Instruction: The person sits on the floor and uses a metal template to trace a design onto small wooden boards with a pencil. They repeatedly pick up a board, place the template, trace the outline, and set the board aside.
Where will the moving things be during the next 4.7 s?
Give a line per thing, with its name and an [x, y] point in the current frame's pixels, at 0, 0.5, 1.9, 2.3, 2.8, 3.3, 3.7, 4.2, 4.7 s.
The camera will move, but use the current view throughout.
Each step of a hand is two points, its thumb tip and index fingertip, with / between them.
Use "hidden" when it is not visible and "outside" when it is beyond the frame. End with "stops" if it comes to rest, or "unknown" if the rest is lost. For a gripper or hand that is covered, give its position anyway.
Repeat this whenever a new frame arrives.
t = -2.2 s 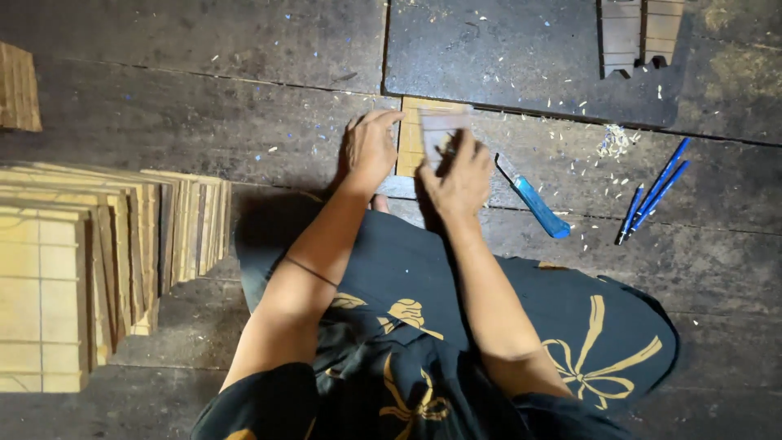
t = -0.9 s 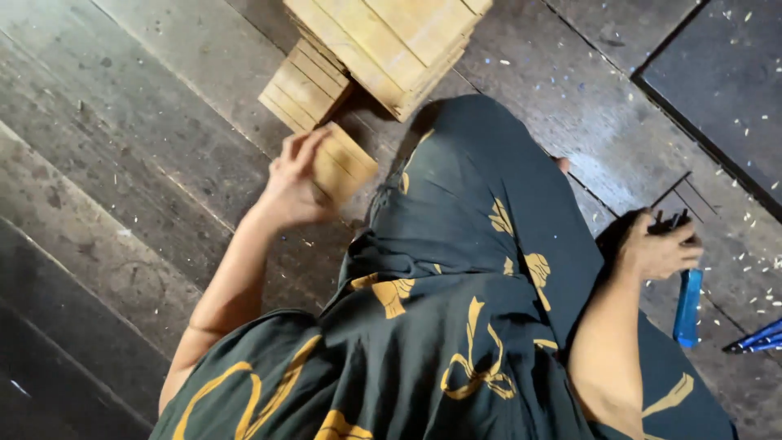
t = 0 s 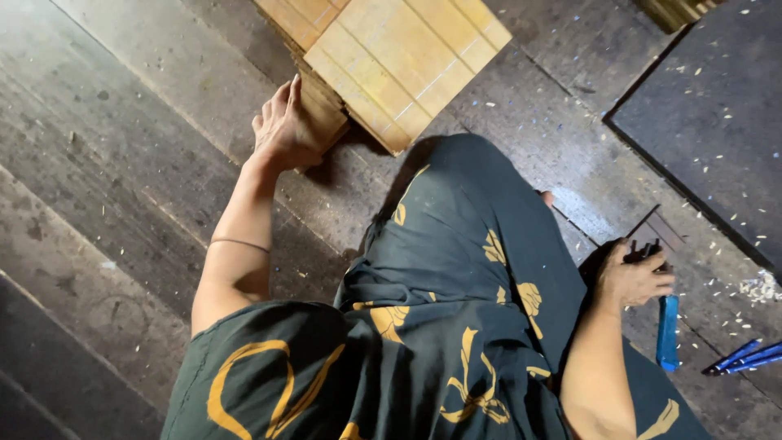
metal template with central cutout: [651, 241] [651, 237] [676, 241] [678, 238] [671, 237] [672, 234] [646, 190] [626, 181] [633, 178]
blue pencil: [644, 252] [644, 249] [656, 274] [655, 275] [651, 275] [661, 259] [641, 214] [619, 226] [623, 215]
small grooved wooden board: [315, 115] [331, 143] stops
small grooved wooden board: hidden hidden outside [643, 180] [615, 197] [637, 181] [631, 175] stops
small grooved wooden board: hidden hidden outside [660, 91] stops
left hand: [320, 160]/[297, 74] [338, 158]/[300, 98] outside [625, 224]/[625, 176] [578, 228]/[600, 181] [605, 215]/[623, 163] [599, 176]/[607, 146] [604, 193]/[614, 160] [605, 196]/[621, 156]
right hand: [628, 243]/[664, 255] [627, 242]/[664, 250] [640, 233]/[683, 244] [641, 232]/[687, 245] [633, 232]/[679, 245] [636, 236]/[690, 252] [612, 199]/[677, 205] [604, 208]/[630, 208] [609, 199]/[642, 195]

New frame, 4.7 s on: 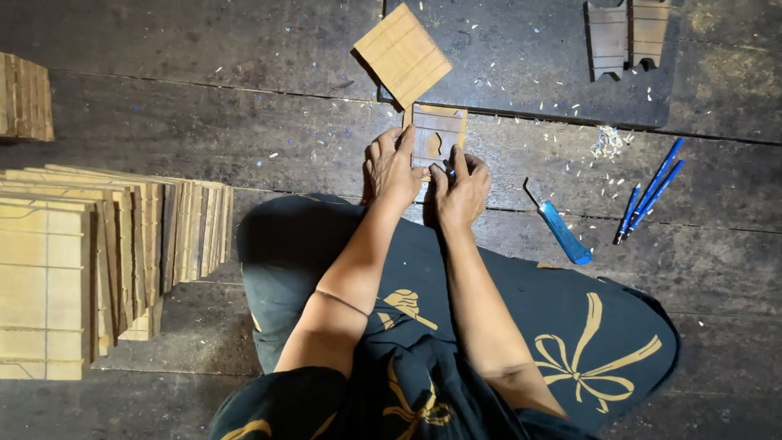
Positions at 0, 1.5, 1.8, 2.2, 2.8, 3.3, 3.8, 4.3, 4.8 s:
blue pencil: [452, 176] [515, 174] [484, 144] [479, 168] [448, 204] [448, 205] [448, 207] [448, 208] [436, 200]
small grooved wooden board: [402, 55] [402, 55] [402, 55] [402, 55] [402, 55] [405, 27] [408, 25] [405, 46] [405, 46]
left hand: [426, 171]/[412, 129] [430, 177]/[429, 128] [430, 177]/[429, 135] [431, 174]/[429, 134] [415, 130]/[424, 123] [423, 106]/[459, 57] [422, 100]/[464, 56] [420, 121]/[411, 123] [415, 165]/[423, 128]
right hand: [432, 170]/[454, 149] [535, 150]/[501, 152] [473, 133]/[475, 129] [464, 156]/[465, 155] [440, 196]/[435, 184] [412, 147]/[405, 126] [412, 149]/[407, 138] [441, 203]/[438, 187] [432, 193]/[426, 185]

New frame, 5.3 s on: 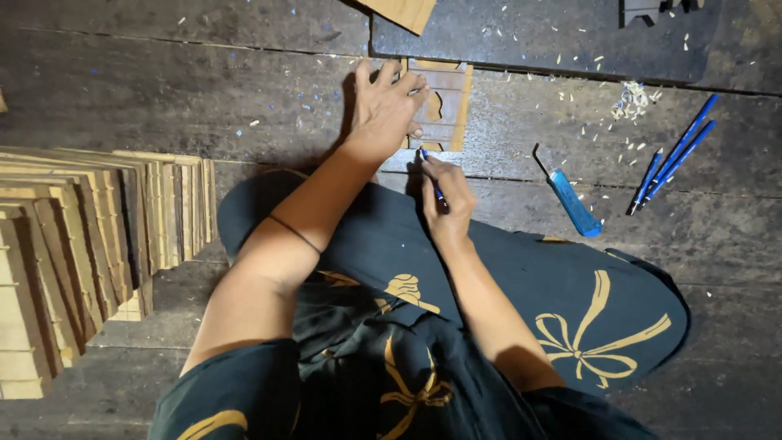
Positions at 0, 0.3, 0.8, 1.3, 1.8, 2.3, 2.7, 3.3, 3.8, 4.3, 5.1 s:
blue pencil: [434, 180] [444, 177] [475, 146] [451, 125] [456, 124] [466, 122] [468, 114] [442, 101] [444, 110] hidden hidden
left hand: [416, 133]/[424, 91] [418, 130]/[425, 89] [417, 131]/[427, 89] [418, 107]/[427, 89] [415, 127]/[426, 92] [415, 100]/[425, 90] [411, 103]/[424, 86] [415, 121]/[428, 94] [416, 105]/[426, 95] [408, 109]/[424, 97] [393, 112]/[412, 97]
right hand: [430, 176]/[424, 166] [442, 169]/[438, 158] [467, 140]/[465, 134] [446, 118]/[441, 111] [444, 119]/[440, 117] [446, 119]/[446, 128] [449, 113]/[448, 121] [428, 118]/[427, 111] [422, 116]/[422, 117] [412, 126]/[418, 126] [427, 102]/[431, 87]

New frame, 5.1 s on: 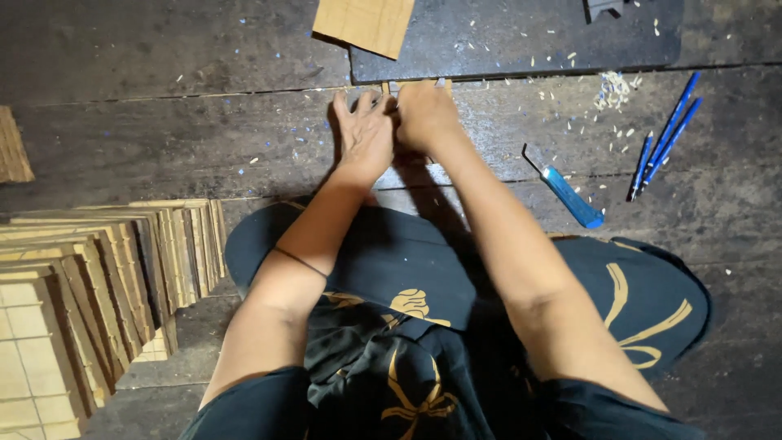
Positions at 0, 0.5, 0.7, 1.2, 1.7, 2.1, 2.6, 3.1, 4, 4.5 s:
metal template with central cutout: [415, 125] [414, 122] [411, 122] [411, 123] [411, 121] [413, 123] [412, 122] [454, 126] [497, 129] [495, 134]
blue pencil: hidden [428, 89] [433, 95] [431, 86] [422, 73] [434, 66] [427, 85] [460, 134] [504, 147] [499, 150]
small grooved wooden board: [417, 122] [413, 121] [411, 121] [411, 121] [411, 121] [412, 122] [410, 121] [411, 124] [301, 357] [110, 367]
left hand: [376, 135]/[393, 118] [400, 145]/[404, 107] [402, 145]/[405, 111] [400, 147]/[402, 110] [403, 146]/[400, 116] [403, 146]/[403, 111] [400, 142]/[403, 114] [374, 124]/[385, 102] [317, 422]/[264, 324] [149, 390]/[38, 366]
right hand: [407, 121]/[409, 107] [421, 107]/[429, 81] [428, 108]/[438, 82] [414, 88]/[417, 76] [405, 81]/[404, 73] [424, 77]/[421, 71] [431, 95]/[420, 72] [438, 153]/[471, 118] [480, 148]/[519, 137] [482, 153]/[519, 140]

